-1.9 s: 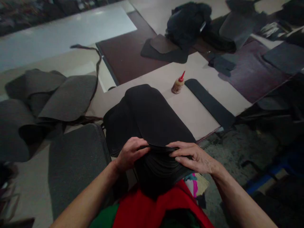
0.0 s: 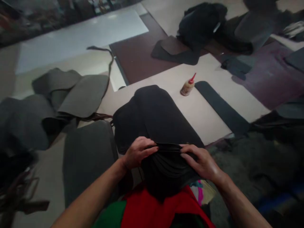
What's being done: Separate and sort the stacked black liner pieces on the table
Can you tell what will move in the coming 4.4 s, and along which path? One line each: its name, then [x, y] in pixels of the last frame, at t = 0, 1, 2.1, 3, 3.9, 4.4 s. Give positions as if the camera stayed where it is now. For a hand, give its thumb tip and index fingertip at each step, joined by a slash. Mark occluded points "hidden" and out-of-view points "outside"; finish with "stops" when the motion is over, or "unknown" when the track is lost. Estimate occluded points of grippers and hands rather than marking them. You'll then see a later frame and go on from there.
right hand: [186, 156]/[183, 155] [187, 171]/[180, 162] [185, 175]/[179, 164] [183, 176]/[180, 167] [185, 160]/[177, 156] [187, 168]/[177, 163]

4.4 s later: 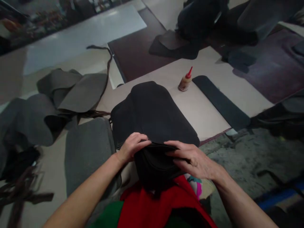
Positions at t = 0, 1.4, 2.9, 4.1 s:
right hand: [176, 161]/[166, 157] [178, 155]/[168, 147] [179, 151]/[169, 141] [173, 173]/[164, 156]

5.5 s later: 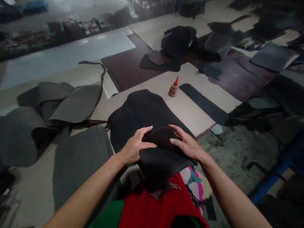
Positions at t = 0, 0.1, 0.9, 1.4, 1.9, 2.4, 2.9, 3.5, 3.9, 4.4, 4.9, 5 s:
left hand: [151, 150]/[156, 146] [152, 150]/[156, 147] [151, 148]/[156, 146] [150, 146]/[152, 146] [150, 147]/[155, 146] [146, 147]/[156, 135] [147, 147]/[156, 142] stops
right hand: [171, 140]/[168, 126] [170, 139]/[167, 126] [172, 158]/[165, 153] [170, 139]/[171, 143] [167, 147]/[166, 152] [170, 136]/[173, 138] [174, 139]/[175, 139] [174, 158]/[168, 152] [174, 147]/[172, 152] [172, 139]/[177, 143] [173, 155]/[168, 151] [172, 160]/[167, 153]

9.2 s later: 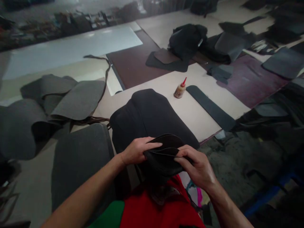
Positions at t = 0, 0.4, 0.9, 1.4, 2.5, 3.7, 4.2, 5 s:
right hand: [176, 157]/[178, 162] [176, 146]/[180, 150] [185, 161]/[180, 153] [180, 170]/[174, 170] [179, 171]/[171, 168] [179, 151]/[179, 157] [182, 151]/[182, 149] [178, 166]/[174, 170]

